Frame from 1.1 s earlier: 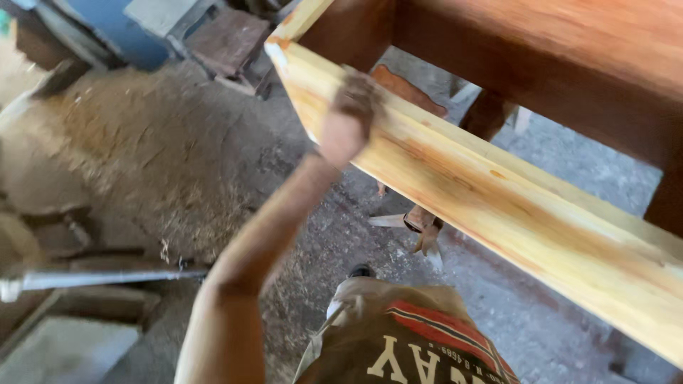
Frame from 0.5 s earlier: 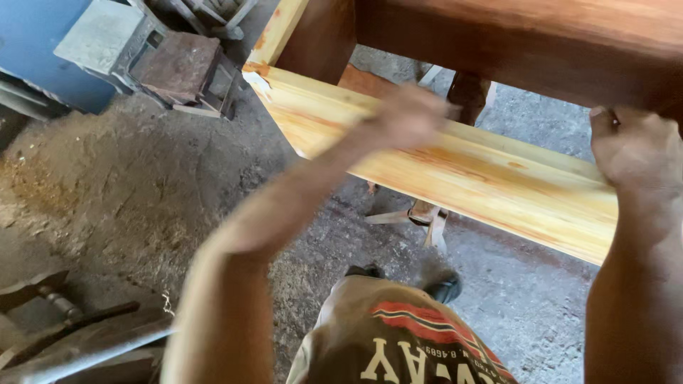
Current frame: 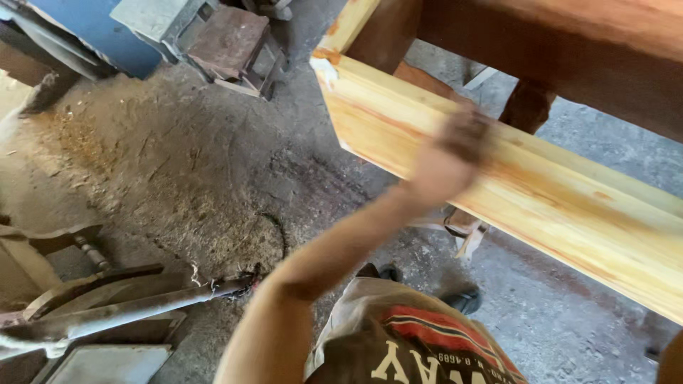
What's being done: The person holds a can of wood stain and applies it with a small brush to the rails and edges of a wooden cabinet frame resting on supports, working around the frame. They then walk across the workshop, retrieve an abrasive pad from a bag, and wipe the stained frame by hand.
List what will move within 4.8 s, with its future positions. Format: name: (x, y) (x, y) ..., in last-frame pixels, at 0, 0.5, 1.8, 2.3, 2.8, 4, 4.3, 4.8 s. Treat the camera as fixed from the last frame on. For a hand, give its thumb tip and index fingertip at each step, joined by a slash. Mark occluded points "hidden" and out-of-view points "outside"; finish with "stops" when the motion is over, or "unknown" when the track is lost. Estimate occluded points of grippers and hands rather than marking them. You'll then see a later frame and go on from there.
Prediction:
small pale abrasive pad: (470, 123) (515, 133) (564, 163) (601, 179) hidden (526, 197) (522, 203) (555, 220)
left hand: (468, 154)/(478, 127) (495, 155)/(504, 128) (536, 187)/(561, 166) (590, 211)/(613, 192) (368, 143)/(366, 163) (505, 118)/(520, 65) (505, 129)/(519, 79) (502, 123)/(503, 83)

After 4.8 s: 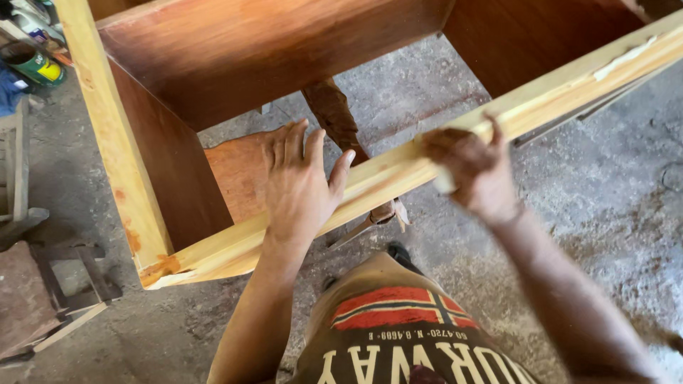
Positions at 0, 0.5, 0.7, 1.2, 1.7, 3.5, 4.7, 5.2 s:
small pale abrasive pad: (444, 171) (456, 156) (486, 140) (403, 191) (495, 140) hidden hidden hidden
left hand: (351, 155)/(319, 130) (346, 150)/(317, 128) (344, 153)/(318, 129) (349, 148)/(316, 112) (347, 152)/(301, 109) (102, 317)/(56, 301) (260, 179)/(274, 147) (248, 173)/(257, 141)
right hand: (443, 160)/(433, 151) (468, 158)/(452, 140) (466, 136)/(461, 124) (447, 168)/(439, 146) (494, 130)/(485, 127) (400, 187)/(388, 166) (290, 255)/(299, 235) (199, 276)/(221, 255)

